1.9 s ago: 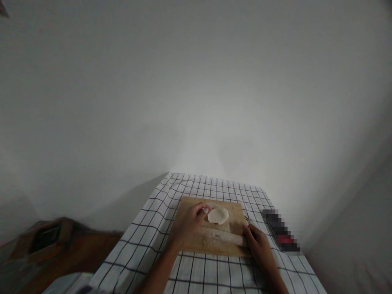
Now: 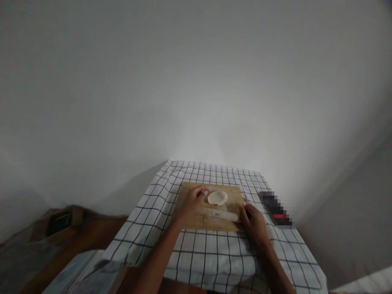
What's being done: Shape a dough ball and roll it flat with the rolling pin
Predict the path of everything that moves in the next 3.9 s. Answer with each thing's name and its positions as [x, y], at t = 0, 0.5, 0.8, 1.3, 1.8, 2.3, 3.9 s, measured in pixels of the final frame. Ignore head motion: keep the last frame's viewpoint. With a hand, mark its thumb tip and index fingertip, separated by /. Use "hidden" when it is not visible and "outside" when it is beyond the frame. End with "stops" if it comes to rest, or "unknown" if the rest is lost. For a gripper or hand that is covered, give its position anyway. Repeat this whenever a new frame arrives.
wooden rolling pin: [220, 215] [220, 216] [221, 214] [221, 208] [219, 194] [219, 195] [219, 197]
left hand: [207, 191]/[210, 191] [208, 194]/[211, 194] [209, 198]/[213, 193] [211, 191]/[211, 191] [207, 188]/[210, 179] [211, 191]/[211, 187] [208, 189]/[208, 186]
right hand: [241, 207]/[243, 216] [239, 209]/[240, 218] [237, 208]/[238, 214] [231, 199]/[236, 207] [229, 189]/[234, 195] [231, 192]/[230, 192] [232, 192]/[232, 191]

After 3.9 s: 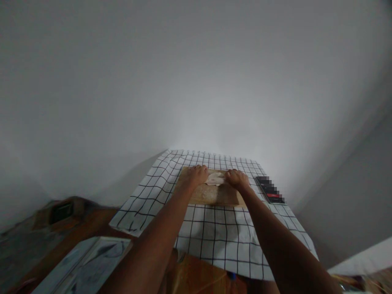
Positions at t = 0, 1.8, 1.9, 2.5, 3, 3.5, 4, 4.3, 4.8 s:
left hand: [206, 172]/[206, 170] [207, 170]/[205, 167] [207, 170]/[205, 167] [205, 176]/[205, 172] [206, 171]/[205, 169] [209, 171]/[211, 171] [216, 173]/[218, 173] [218, 172]/[218, 178] [222, 171]/[218, 178]

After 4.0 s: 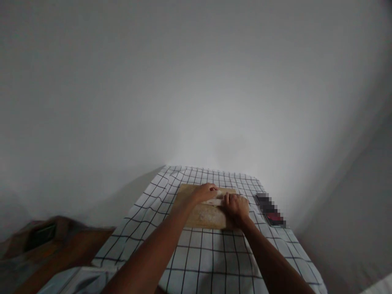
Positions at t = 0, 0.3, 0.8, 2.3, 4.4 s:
wooden rolling pin: [217, 202] [218, 198] [221, 193] [217, 193] [215, 206]
flat round piece of white dough: [219, 195] [216, 202] stops
left hand: [216, 192]/[218, 192] [218, 192]/[218, 198] [222, 190]/[218, 197] [209, 183]/[204, 185] [207, 195]/[205, 191]
right hand: [227, 196]/[230, 201] [226, 189]/[228, 194] [227, 190]/[227, 192] [229, 194]/[227, 194] [228, 201]/[228, 199]

